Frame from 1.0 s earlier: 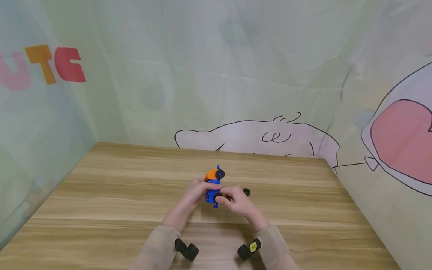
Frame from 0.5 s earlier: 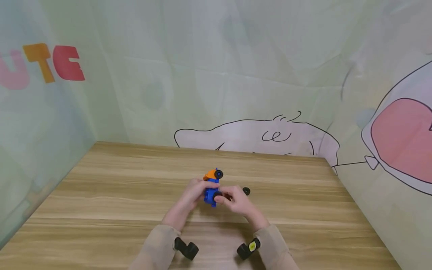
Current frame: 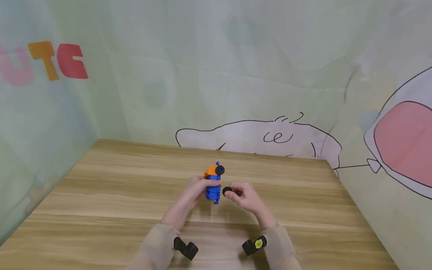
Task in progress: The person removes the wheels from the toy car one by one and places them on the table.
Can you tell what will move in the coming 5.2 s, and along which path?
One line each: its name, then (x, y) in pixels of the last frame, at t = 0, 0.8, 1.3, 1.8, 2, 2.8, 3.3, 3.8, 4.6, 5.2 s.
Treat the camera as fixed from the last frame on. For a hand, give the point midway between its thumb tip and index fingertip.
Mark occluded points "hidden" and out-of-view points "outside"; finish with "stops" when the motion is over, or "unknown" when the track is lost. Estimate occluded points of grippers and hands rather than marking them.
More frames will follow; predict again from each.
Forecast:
blue and orange toy car: (213, 184) (209, 180) (209, 181) (208, 181) (208, 182) (208, 183) (208, 184) (209, 184) (214, 188) (216, 192)
black toy wheel: (227, 191) (231, 183) (232, 184) (234, 183) (235, 183) (229, 188) (229, 192) stops
black toy wheel: (220, 170) (215, 169) (215, 169) (215, 170) (215, 170) (215, 171) (215, 171) (216, 172) (222, 175) (225, 181)
left hand: (210, 180) (204, 177) (204, 178) (204, 178) (204, 178) (203, 179) (205, 180) (205, 180) (211, 184) (214, 189)
right hand: (219, 194) (220, 187) (223, 184) (226, 183) (226, 183) (222, 185) (222, 189) (224, 183) (218, 179) (216, 183)

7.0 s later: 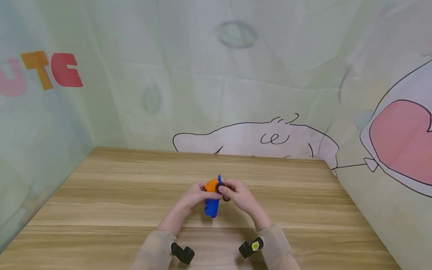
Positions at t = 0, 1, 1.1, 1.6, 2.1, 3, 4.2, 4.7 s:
blue and orange toy car: (213, 197) (213, 200) (213, 200) (212, 202) (211, 203) hidden (203, 190) (203, 191)

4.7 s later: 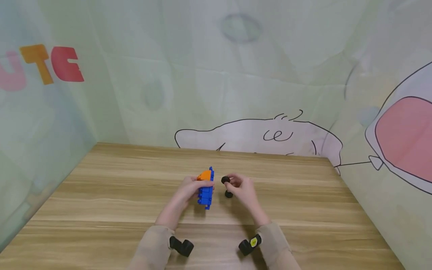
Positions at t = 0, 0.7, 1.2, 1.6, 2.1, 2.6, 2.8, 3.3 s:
black toy wheel: (225, 180) (221, 185) (219, 192) stops
left hand: (203, 180) (203, 180) (203, 180) (203, 181) (203, 180) (203, 178) (198, 179) (193, 180)
right hand: (218, 181) (214, 185) (212, 188) (212, 189) (215, 183) (222, 175) (224, 174) (229, 173)

